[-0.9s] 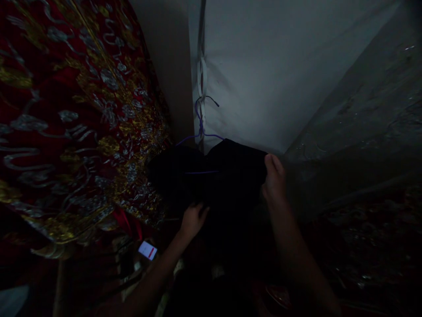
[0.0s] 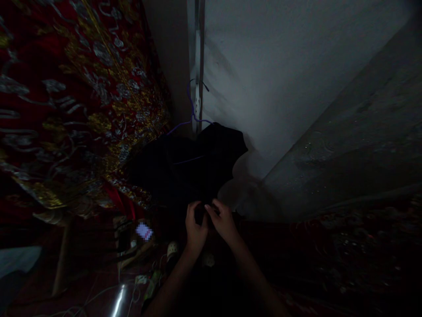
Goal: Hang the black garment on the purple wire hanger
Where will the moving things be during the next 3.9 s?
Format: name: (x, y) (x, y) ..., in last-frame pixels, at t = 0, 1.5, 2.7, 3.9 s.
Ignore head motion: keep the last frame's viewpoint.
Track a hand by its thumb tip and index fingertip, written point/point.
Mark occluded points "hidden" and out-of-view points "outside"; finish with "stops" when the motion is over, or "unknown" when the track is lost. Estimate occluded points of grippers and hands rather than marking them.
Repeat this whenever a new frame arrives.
black garment: (194, 172) (186, 167) (202, 177) (180, 186)
left hand: (204, 212)/(202, 203) (192, 198)/(192, 201) (167, 179)/(168, 178) (157, 160)/(158, 164)
right hand: (206, 206)/(210, 212) (200, 143)/(200, 153) (196, 189)/(197, 190) (211, 157)/(210, 162)

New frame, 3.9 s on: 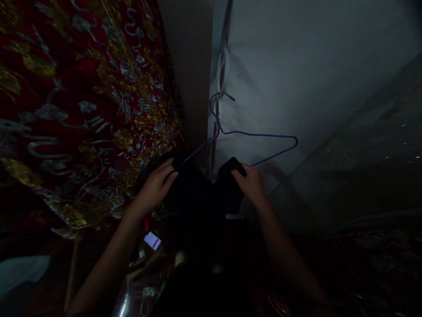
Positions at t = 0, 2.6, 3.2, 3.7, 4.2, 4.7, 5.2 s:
black garment: (201, 201) (209, 176) (199, 185) (197, 182) (199, 183) (222, 180) (216, 180)
right hand: (231, 169)/(230, 173) (243, 162)/(258, 126) (210, 219)/(210, 210) (222, 181)/(218, 182) (213, 205)/(212, 202) (224, 215)/(227, 216) (226, 215)/(224, 222)

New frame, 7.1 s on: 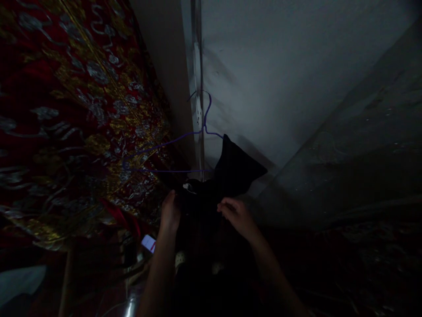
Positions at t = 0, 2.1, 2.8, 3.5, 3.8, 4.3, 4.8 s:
black garment: (218, 187) (213, 188) (211, 193) (183, 233) (175, 219) (202, 184) (206, 186)
purple wire hanger: (203, 136) (209, 134) (205, 134) (175, 181) (174, 189) (195, 123) (192, 137)
left hand: (178, 188)/(177, 191) (170, 150)/(179, 146) (172, 148)/(175, 146) (186, 190)/(192, 192) (167, 191)/(159, 204) (185, 122)/(186, 111) (202, 205)/(204, 198)
right hand: (218, 204)/(220, 212) (271, 153)/(269, 153) (264, 152)/(254, 155) (220, 242)/(209, 227) (225, 190)/(224, 173) (277, 129)/(269, 130) (274, 150)/(264, 152)

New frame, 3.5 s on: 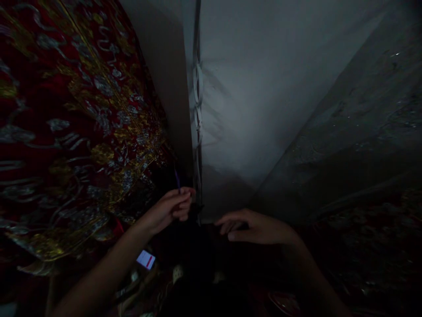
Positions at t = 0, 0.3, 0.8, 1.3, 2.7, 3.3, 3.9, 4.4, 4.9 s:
black garment: (193, 236) (182, 224) (206, 187) (207, 190) (202, 187) (195, 185) (206, 194) (200, 192) (199, 234)
purple wire hanger: (179, 187) (179, 194) (198, 131) (196, 144) stops
left hand: (192, 194)/(197, 196) (175, 196)/(167, 210) (191, 130)/(191, 121) (203, 209)/(204, 202) (199, 226)/(200, 221) (203, 223)/(206, 222) (198, 168)/(201, 167) (154, 197)/(155, 202) (198, 211)/(203, 206)
right hand: (228, 240)/(215, 228) (226, 192)/(223, 176) (268, 135)/(261, 136) (266, 153)/(257, 155) (204, 222)/(204, 227) (209, 174)/(209, 183) (208, 175)/(207, 184) (205, 205)/(205, 212) (201, 209)/(194, 209)

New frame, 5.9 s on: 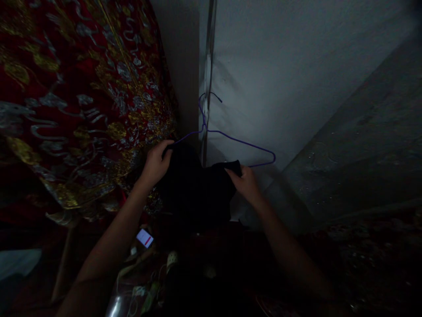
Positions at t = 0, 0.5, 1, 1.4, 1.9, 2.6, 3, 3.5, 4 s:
black garment: (196, 192) (206, 181) (207, 179) (195, 187) (192, 223) (199, 182) (192, 176) (197, 171) (201, 173)
purple wire hanger: (204, 135) (196, 133) (199, 134) (181, 135) (199, 188) (210, 132) stops
left hand: (170, 150)/(175, 143) (163, 140)/(167, 132) (169, 139)/(170, 139) (175, 131)/(178, 128) (219, 183)/(220, 177) (158, 167)/(156, 164) (164, 167)/(162, 167) (193, 212)/(194, 205) (199, 215)/(200, 217)
right hand: (228, 170)/(225, 172) (248, 157)/(248, 159) (253, 151)/(244, 148) (236, 191)/(210, 185) (232, 170)/(231, 174) (249, 153)/(249, 156) (196, 190)/(200, 187) (194, 202)/(195, 213) (200, 197)/(204, 207)

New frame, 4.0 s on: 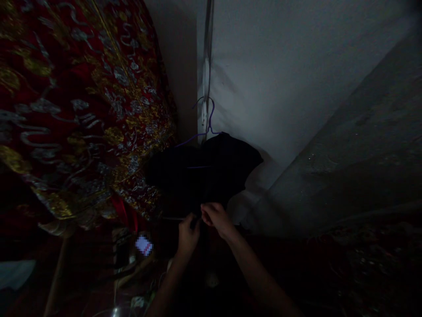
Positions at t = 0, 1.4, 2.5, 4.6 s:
black garment: (201, 176) (208, 175) (197, 202) (212, 183)
left hand: (199, 220)/(201, 222) (176, 180)/(178, 182) (159, 187)/(161, 191) (170, 147)/(172, 148)
right hand: (200, 202)/(205, 212) (204, 188)/(205, 200) (224, 165)/(229, 174) unknown

